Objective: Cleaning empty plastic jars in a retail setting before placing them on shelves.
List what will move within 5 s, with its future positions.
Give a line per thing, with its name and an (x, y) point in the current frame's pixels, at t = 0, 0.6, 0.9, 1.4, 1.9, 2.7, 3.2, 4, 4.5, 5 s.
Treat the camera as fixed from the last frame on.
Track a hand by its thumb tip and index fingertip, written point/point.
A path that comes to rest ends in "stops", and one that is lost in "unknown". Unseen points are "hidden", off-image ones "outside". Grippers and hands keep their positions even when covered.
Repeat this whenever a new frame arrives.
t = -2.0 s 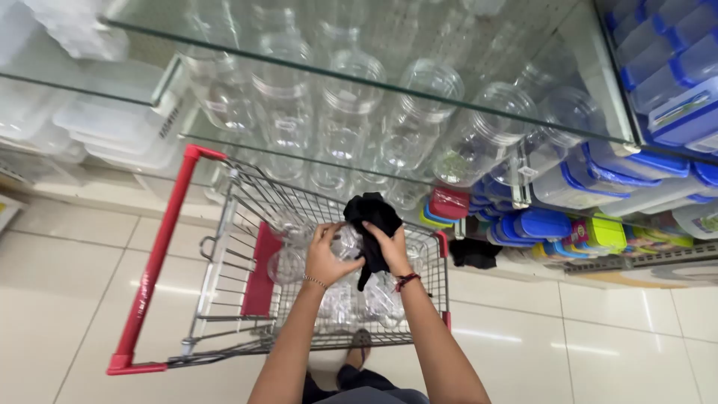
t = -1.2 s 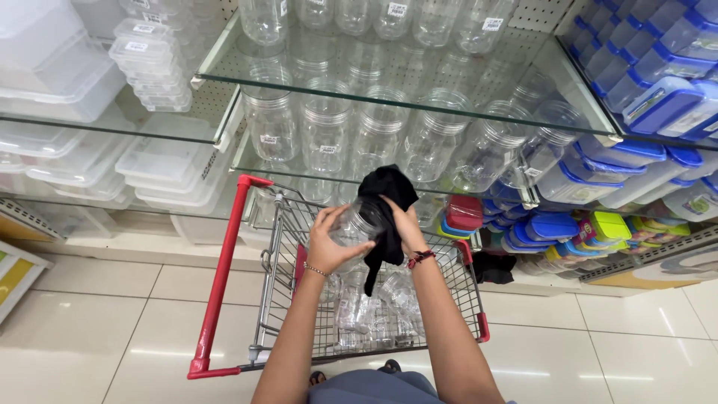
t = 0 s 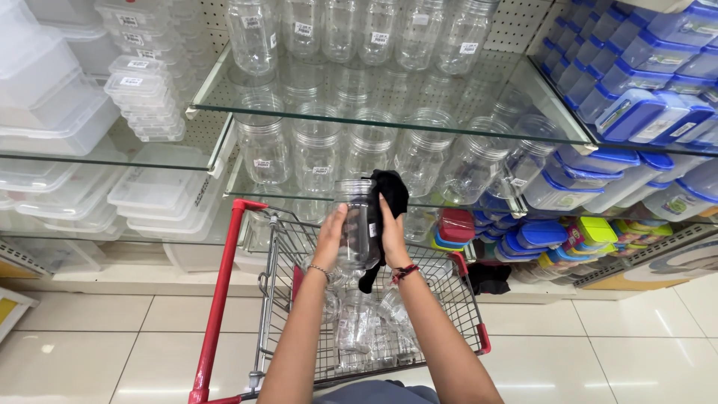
black cloth: (388, 208) (393, 205) (387, 211) (388, 215) (387, 211) (374, 221) (358, 232) (364, 247) (374, 308) (410, 261)
slim clear plastic jar: (357, 224) (365, 220) (359, 214) (356, 218) (354, 228) (329, 223) (309, 217) (314, 216) (346, 224) (433, 72)
left hand: (340, 206)/(354, 208) (348, 197)/(354, 193) (353, 203)/(337, 200) (335, 202)/(338, 199) (333, 207)/(350, 213) (313, 212)/(330, 220) (294, 210)/(312, 217) (311, 207)/(299, 216) (355, 218)/(325, 210) (440, 96)/(404, 49)
right hand: (383, 197)/(377, 191) (395, 196)/(382, 191) (379, 203)/(377, 197) (385, 204)/(377, 196) (385, 204)/(376, 196) (369, 220)/(379, 207) (357, 247)/(364, 221) (357, 255)/(369, 234) (375, 283)/(387, 248) (422, 129)/(451, 76)

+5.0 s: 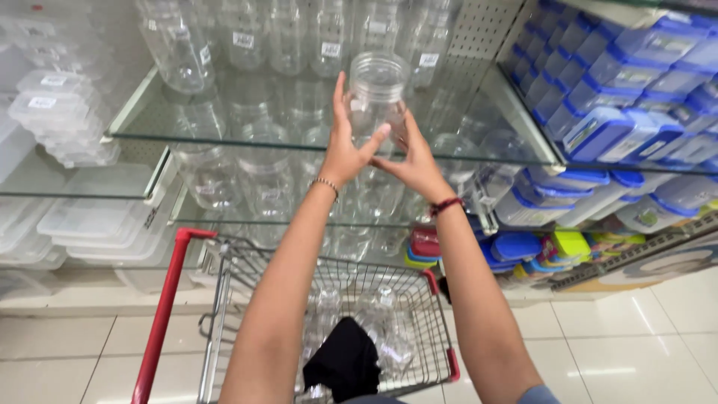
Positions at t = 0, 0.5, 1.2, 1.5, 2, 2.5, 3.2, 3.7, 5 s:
slim clear plastic jar: (377, 99) (362, 53) (345, 57) (345, 58) (347, 55) (349, 55) (387, 55) (392, 52) (411, 54)
wide clear plastic jar: (377, 34) (377, 34) (379, 46) (395, 52) (389, 43) (436, 75) (469, 72) stops
slim clear plastic jar: (177, 47) (177, 47) (177, 47) (177, 47) (177, 47) (177, 47) (177, 47) (157, 46) (365, 53)
left hand: (385, 128)/(339, 75) (379, 88)/(325, 61) (373, 92)/(316, 70) (372, 93)/(316, 68) (373, 92)/(316, 67) (365, 95)/(317, 65) (349, 106)/(351, 80) (195, 74)/(88, 69) (379, 95)/(333, 66)
right hand: (370, 162)/(400, 101) (393, 102)/(409, 61) (372, 29)/outside (404, 26)/(431, 10) (401, 30)/(406, 9) (450, 61)/(451, 38) (371, 97)/(404, 55) (364, 89)/(423, 67) (383, 96)/(430, 74)

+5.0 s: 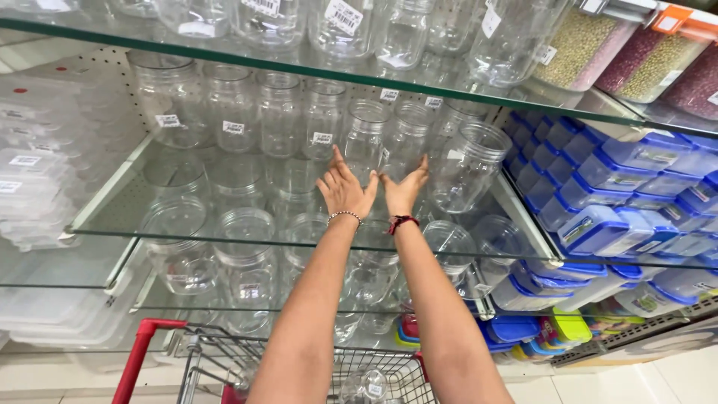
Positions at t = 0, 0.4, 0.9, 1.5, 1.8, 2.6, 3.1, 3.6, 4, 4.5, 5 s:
wide clear plastic jar: (468, 168) (468, 168) (468, 168) (468, 168) (468, 168) (507, 167) (497, 156) (483, 144) (501, 145) (478, 145) (455, 143)
slim clear plastic jar: (363, 138) (365, 133) (365, 131) (374, 125) stops
left hand: (376, 175)/(331, 147) (360, 173)/(336, 140) (362, 178)/(343, 140) (372, 197)/(355, 170) (403, 195)/(387, 169) (436, 181)/(414, 148) (439, 180)/(442, 152) (440, 180)/(442, 148) (446, 186)/(444, 156) (441, 185)/(436, 149) (446, 172)/(432, 138)
right hand: (380, 172)/(428, 154) (389, 172)/(425, 154) (389, 171)/(423, 153) (393, 199)/(417, 173) (458, 192)/(525, 186) (467, 202)/(522, 181) (464, 190)/(511, 167) (455, 169)/(501, 155) (465, 168)/(518, 160) (452, 176)/(498, 154) (447, 183)/(467, 152)

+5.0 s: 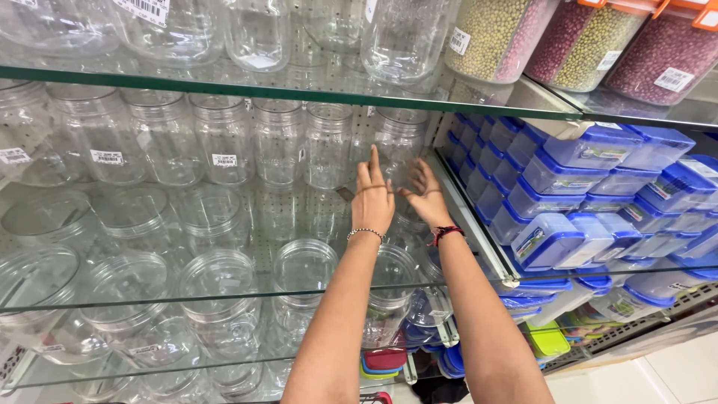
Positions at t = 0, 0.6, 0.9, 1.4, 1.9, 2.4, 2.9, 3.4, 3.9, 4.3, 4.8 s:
left hand: (389, 181)/(369, 145) (388, 183)/(365, 171) (397, 234)/(381, 217) outside outside outside outside outside outside outside outside
right hand: (398, 192)/(417, 156) (391, 188)/(429, 148) (399, 220)/(429, 201) outside/(315, 388) outside outside outside outside outside outside outside

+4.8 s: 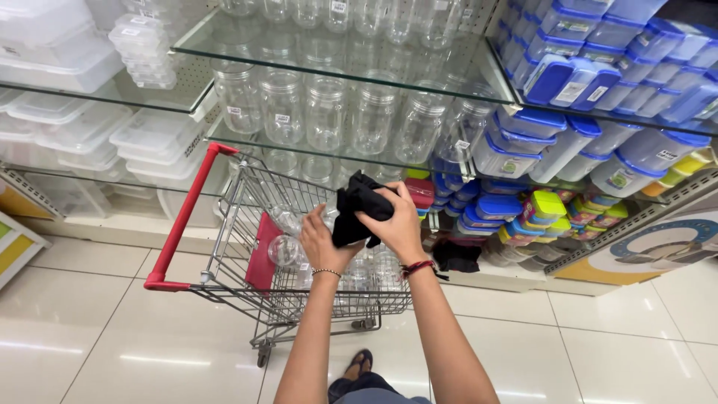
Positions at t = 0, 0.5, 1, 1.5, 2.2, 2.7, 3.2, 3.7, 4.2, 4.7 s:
black cloth: (359, 209) (361, 212) (413, 177) (411, 210) (413, 165) (407, 143) (366, 132) (327, 145) (345, 246) (345, 261)
large clear plastic jar: (342, 228) (351, 231) (365, 228) (368, 225) (383, 198) (383, 162) (328, 145) (293, 149) (317, 200) (403, 93)
left hand: (362, 240)/(322, 205) (374, 244)/(330, 212) (364, 221)/(337, 200) (364, 215)/(350, 187) (359, 173)/(382, 169) (378, 156)/(369, 151) (301, 150)/(324, 168) (272, 156)/(299, 168) (304, 188)/(296, 200) (388, 100)/(381, 74)
right hand: (361, 214)/(372, 195) (360, 221)/(373, 197) (414, 183)/(426, 172) (398, 193)/(408, 186) (418, 154)/(411, 149) (415, 126)/(418, 123) (361, 149)/(365, 124) (315, 161)/(316, 137) (356, 218)/(361, 218) (393, 144)/(432, 102)

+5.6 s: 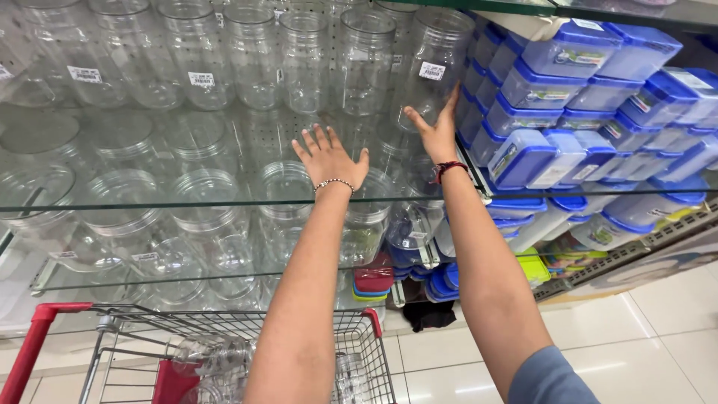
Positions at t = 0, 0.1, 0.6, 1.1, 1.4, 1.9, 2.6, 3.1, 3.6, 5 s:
black cloth: outside outside outside outside outside outside (307, 387) (287, 327) (261, 308) (246, 330)
medium clear plastic jar: hidden hidden hidden hidden hidden hidden (272, 385) (270, 367) (246, 330) (220, 322)
left hand: (364, 152)/(323, 127) (363, 151)/(323, 126) (359, 151)/(320, 125) (362, 152)/(322, 125) (364, 160)/(324, 132) (282, 330)/(278, 296) (282, 403)/(248, 394) (284, 395)/(247, 368) (279, 355)/(225, 316) (206, 353)/(202, 298)
right hand: (404, 110)/(461, 80) (404, 106)/(455, 76) (412, 98)/(446, 79) (409, 103)/(448, 79) (392, 141)/(432, 114) (304, 316)/(304, 289) outside/(308, 365) (303, 328)/(303, 304) (260, 293)/(266, 265) (244, 292)/(252, 274)

